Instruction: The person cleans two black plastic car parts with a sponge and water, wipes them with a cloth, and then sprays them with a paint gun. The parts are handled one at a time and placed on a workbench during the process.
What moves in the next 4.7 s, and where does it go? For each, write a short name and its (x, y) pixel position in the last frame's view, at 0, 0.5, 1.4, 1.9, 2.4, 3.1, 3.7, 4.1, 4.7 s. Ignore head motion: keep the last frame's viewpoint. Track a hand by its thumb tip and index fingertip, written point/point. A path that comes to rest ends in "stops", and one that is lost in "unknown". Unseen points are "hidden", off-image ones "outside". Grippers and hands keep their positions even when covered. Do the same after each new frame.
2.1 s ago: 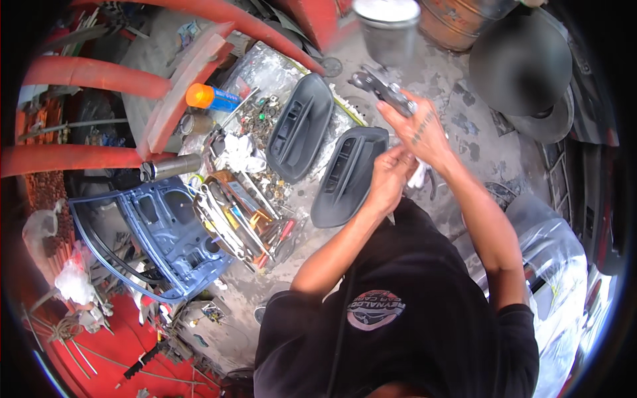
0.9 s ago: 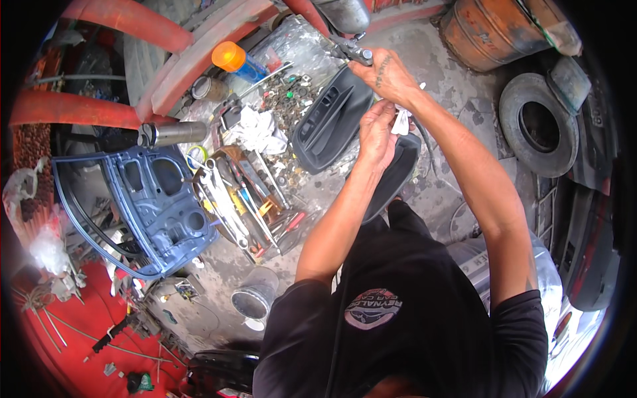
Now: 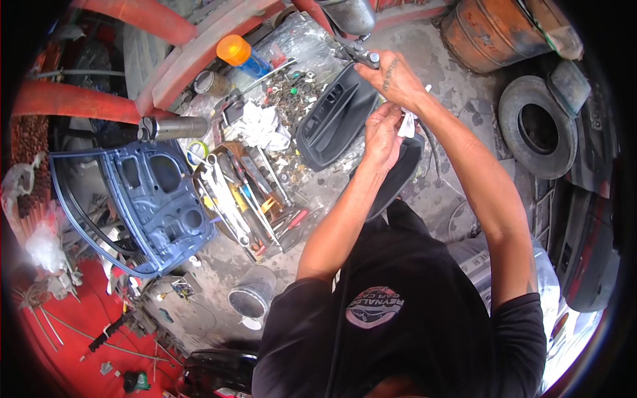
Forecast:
metal paint spray gun with cup: (354, 47) (355, 47) (358, 48) (370, 49) (443, 99) (436, 130) (413, 145) (390, 122) (386, 123)
gray air hose: (433, 147) (433, 149) (431, 149) (432, 154) (452, 211) hidden hidden hidden hidden
left hand: (397, 104)/(406, 101) (398, 103)/(407, 102) (398, 104)/(407, 103) (405, 111)/(414, 108) (445, 170)/(452, 165) (443, 201)/(449, 195) (441, 210)/(444, 210) (422, 188)/(429, 185) (421, 191)/(428, 189)
right hand: (359, 67)/(367, 64) (360, 65)/(368, 64) (360, 65)/(367, 64) (370, 68)/(377, 68) (437, 120)/(439, 125) (439, 161)/(439, 154) (425, 179)/(428, 159) (397, 148)/(401, 131) (390, 154)/(401, 136)

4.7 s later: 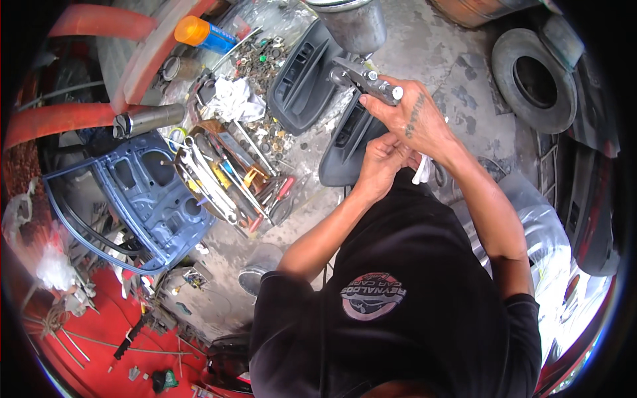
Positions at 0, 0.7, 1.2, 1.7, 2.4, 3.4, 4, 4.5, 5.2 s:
metal paint spray gun with cup: (358, 72) (361, 81) (353, 55) (316, 62) (329, 67) (360, 108) (373, 99) (396, 90) (401, 88)
gray air hose: hidden hidden (443, 167) (440, 166) (428, 180) hidden hidden hidden hidden
left hand: (410, 142)/(418, 140) (412, 155)/(417, 155) (409, 133)/(418, 125) (392, 120)/(406, 112) (389, 132)/(404, 128) (422, 168)/(426, 167) (429, 160)/(434, 159) (433, 158)/(438, 159) (420, 181)/(424, 170)
right hand: (367, 103)/(378, 84) (372, 115)/(379, 95) (358, 82)/(370, 65) (331, 82)/(346, 74) (341, 95)/(353, 85) (376, 145)/(383, 118) (392, 133)/(398, 105) (405, 123)/(407, 111) (410, 123)/(411, 104)

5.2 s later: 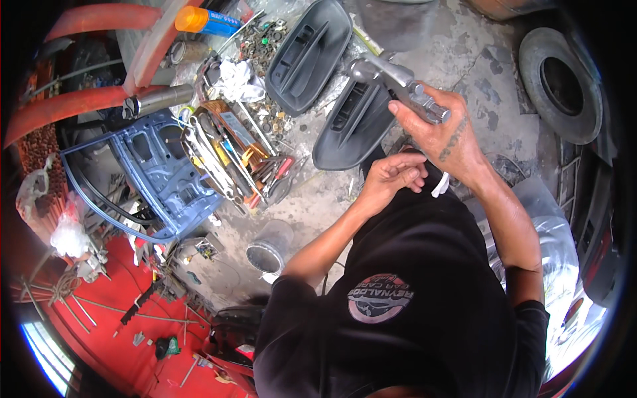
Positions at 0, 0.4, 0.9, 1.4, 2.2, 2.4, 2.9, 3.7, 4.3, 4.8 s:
metal paint spray gun with cup: (390, 72) (389, 82) (356, 86) (350, 104) (360, 125) (374, 119) (364, 139) (375, 127) (385, 111) (427, 83)
left hand: (416, 173)/(423, 162) (375, 204)/(375, 193) (372, 201)/(370, 189) (378, 204)/(378, 192) outside outside outside (384, 223)/(381, 218) (356, 209)/(348, 211) (348, 209)/(344, 210)
right hand: (396, 110)/(403, 89) (398, 121)/(403, 98) (378, 122)/(375, 95) (376, 138)/(372, 105) (386, 156)/(388, 132) (393, 158)/(392, 128) (385, 173)/(385, 142) (397, 159)/(403, 131) (405, 144)/(416, 114) (432, 117)/(439, 98)

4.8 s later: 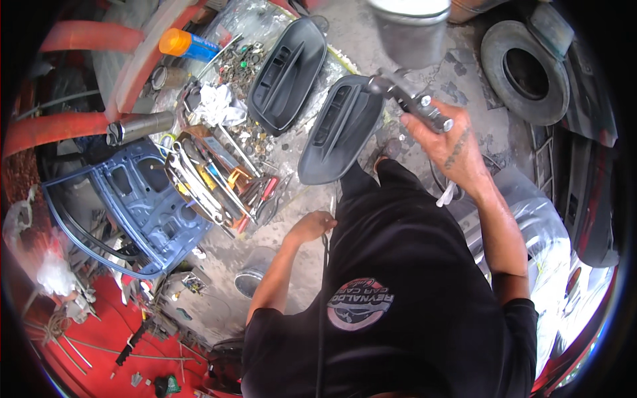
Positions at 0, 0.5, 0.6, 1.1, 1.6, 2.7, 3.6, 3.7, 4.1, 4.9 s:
metal paint spray gun with cup: (402, 88) (424, 64) (414, 66) (410, 64) (415, 54) (389, 4) (407, 7) (408, 5) (403, 22) (336, 26)
gray air hose: hidden (444, 182) (446, 181) (454, 176) (463, 171) hidden (491, 49) (493, 49) (485, 64) (444, 48)
left hand: (335, 223)/(332, 225) (329, 228)/(332, 219) (327, 229)/(332, 217) (331, 244)/(333, 211) (337, 251)/(333, 208) (406, 237)/(383, 201) (441, 217)/(413, 183) (440, 217)/(412, 182) (422, 209)/(401, 178) (425, 198)/(401, 159)
right hand: (410, 117)/(414, 100) (422, 92)/(427, 82) (415, 94)/(420, 80) (410, 94)/(416, 79) (418, 81)/(423, 71) (416, 23)/(400, 18) (432, 12)/(414, 3) (434, 13)/(414, 2) (430, 31)/(413, 20) (370, 29)/(351, 19)

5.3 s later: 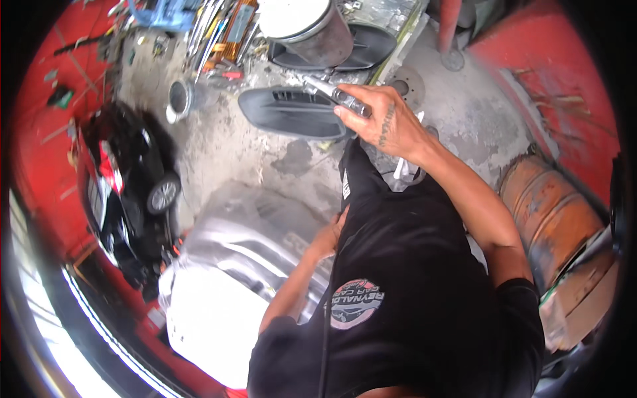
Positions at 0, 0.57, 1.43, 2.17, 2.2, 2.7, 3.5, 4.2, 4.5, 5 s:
metal paint spray gun with cup: (322, 84) (385, 69) (387, 16) outside outside outside outside outside (384, 16) (328, 11)
gray air hose: (410, 181) (445, 200) (459, 149) (491, 100) (491, 99) (486, 89) (484, 83) (484, 83) (489, 82) (484, 84)
left hand: (343, 241)/(347, 205) (382, 245)/(381, 220) (434, 85)/(441, 80) (482, 128)/(477, 125) (482, 126)/(477, 124) (479, 114)/(472, 112) (481, 105)/(475, 104) (481, 106)/(475, 105) (484, 99)/(477, 98) (480, 107)/(474, 106)
right hand: (342, 111)/(344, 85) (395, 99)/(394, 78) (379, 49)/(391, 54) outside outside outside outside outside (416, 2)/outside outside

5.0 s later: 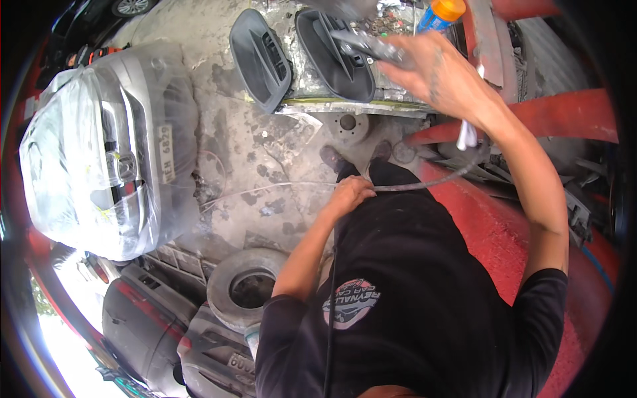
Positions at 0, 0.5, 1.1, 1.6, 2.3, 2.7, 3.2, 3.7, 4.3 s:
metal paint spray gun with cup: (360, 41) (347, 41) (343, 68) (333, 29) (348, 73) (273, 31) (324, 72) (282, 20) (260, 74)
gray air hose: (394, 188) (387, 191) (408, 215) (361, 199) (359, 202) (358, 193) (383, 186) (381, 178) (380, 176)
left hand: (373, 194)/(371, 189) (364, 193)/(362, 189) (335, 195)/(336, 190) (330, 196)/(331, 192) (332, 196)/(333, 191) (333, 195)/(334, 190) (366, 189)/(366, 183) (366, 188)/(365, 183) (362, 182)/(361, 177)
right hand: (389, 69)/(389, 49) (364, 66)/(370, 44) (348, 95)/(360, 73) (337, 58)/(355, 35) (343, 109)/(369, 85) (277, 60)/(295, 36) (352, 95)/(356, 61) (302, 36)/(310, 22) (285, 89)/(290, 65)

